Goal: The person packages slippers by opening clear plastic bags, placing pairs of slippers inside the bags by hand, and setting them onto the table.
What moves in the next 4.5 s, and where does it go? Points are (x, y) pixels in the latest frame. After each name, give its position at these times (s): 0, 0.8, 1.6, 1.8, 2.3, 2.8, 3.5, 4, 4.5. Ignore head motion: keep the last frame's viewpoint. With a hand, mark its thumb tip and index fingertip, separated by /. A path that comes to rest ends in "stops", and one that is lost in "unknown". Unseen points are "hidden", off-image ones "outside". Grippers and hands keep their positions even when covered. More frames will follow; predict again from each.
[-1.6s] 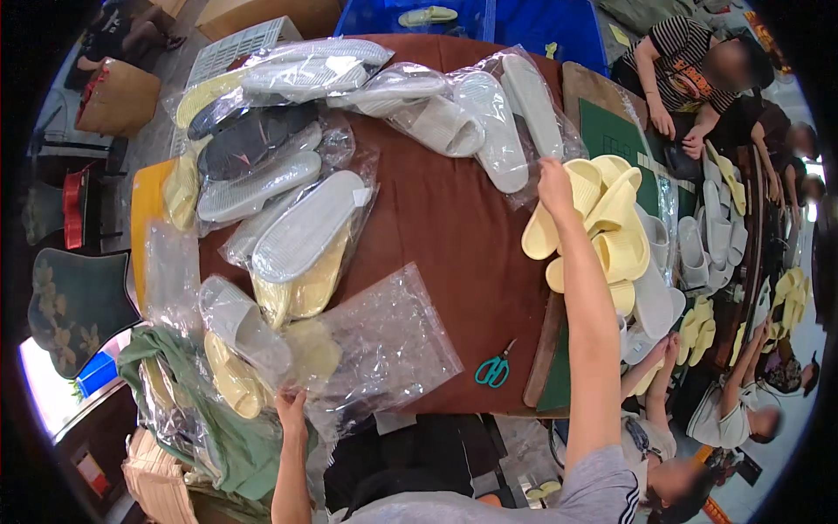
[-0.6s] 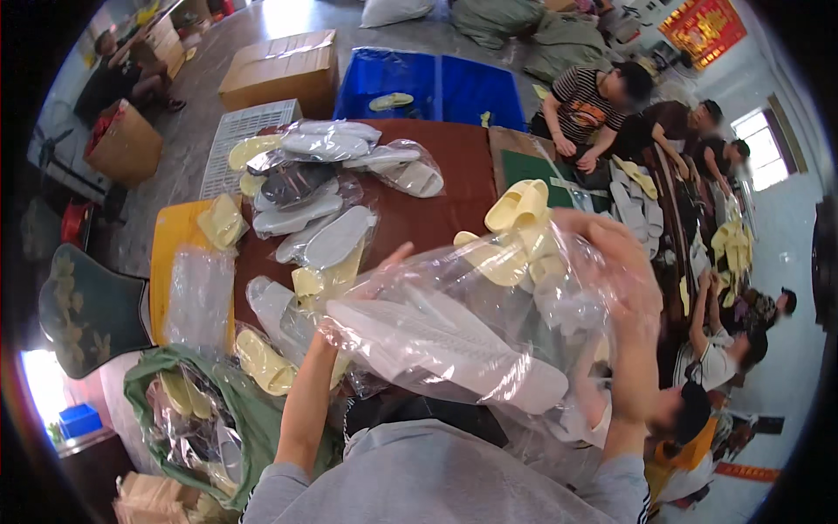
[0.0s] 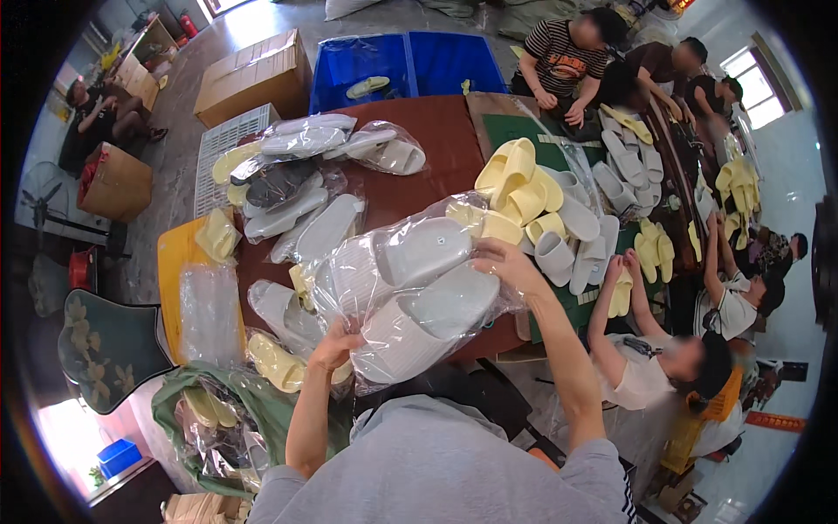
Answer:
pair of light gray slippers: (410, 293) (391, 327) (453, 294) (469, 293) (568, 200) (569, 186) stops
clear plastic bag: (416, 288) (405, 325) (463, 287) (485, 280) (561, 244) (456, 282) (397, 305) (396, 305) (406, 304)
left hand: (367, 340)/(371, 310) (333, 362)/(344, 334) (395, 324)/(398, 312) (429, 316)/(416, 292) (511, 212)/(490, 197) (382, 261)/(375, 253) (346, 328)/(318, 328) (339, 333)/(315, 331) (368, 331)/(358, 334)
right hand: (474, 266)/(470, 243) (512, 233)/(507, 215) (486, 348)/(508, 314) (511, 337)/(520, 326) (569, 277)/(588, 268) (470, 341)/(462, 324) (391, 369)/(386, 358) (419, 346)/(430, 348) (426, 337)/(446, 334)

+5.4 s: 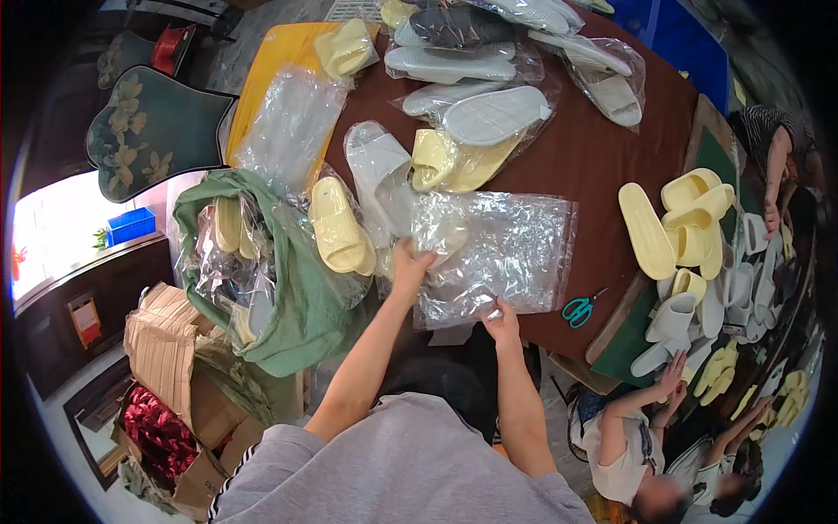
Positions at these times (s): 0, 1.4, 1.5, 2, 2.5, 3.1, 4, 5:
clear plastic bag: (495, 257) (314, 128) (316, 134) (314, 130) (307, 122) stops
clear plastic bag: (492, 261) (308, 131) (310, 136) (309, 133) hidden hidden hidden hidden
pair of yellow slippers: (340, 228) (340, 228) (340, 228) (349, 222) (375, 229) (437, 226) (701, 274) (710, 264)
clear plastic bag: (340, 232) (340, 232) (340, 232) (344, 223) (371, 234) (432, 233) (670, 304) (666, 230)
left hand: (445, 259)/(433, 249) (260, 171)/(247, 180) (276, 170)/(257, 163) (275, 174)/(272, 168) (369, 291)/(364, 283) (420, 317)/(411, 279) (660, 288)/(649, 252) (598, 231)/(595, 218)
right hand: (505, 305)/(505, 303) (330, 126)/(332, 126) (344, 130)/(348, 131) (347, 241)/(357, 201) (383, 241)/(385, 212) (456, 333)/(501, 279) (643, 342)/(648, 334) (591, 318)/(593, 299)

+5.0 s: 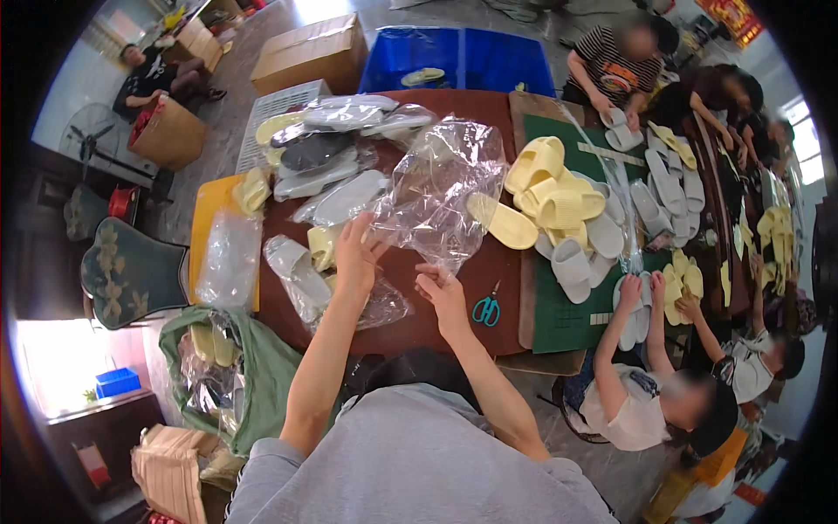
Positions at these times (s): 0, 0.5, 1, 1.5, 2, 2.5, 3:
clear plastic bag: (441, 194) (348, 215) (278, 271) (254, 311) (272, 326) (282, 326) (247, 297)
left hand: (365, 218)/(369, 214) (280, 251)/(285, 248) (264, 304)/(270, 291) (213, 360)/(212, 334) (218, 370)/(223, 358) (212, 361)/(236, 348) (182, 320)/(185, 312)
right hand: (422, 277)/(420, 267) (376, 271)/(377, 275) (311, 326)/(314, 326) (300, 290)/(298, 241) (316, 301)/(311, 294) (328, 315)/(329, 313) (272, 247)/(290, 225)

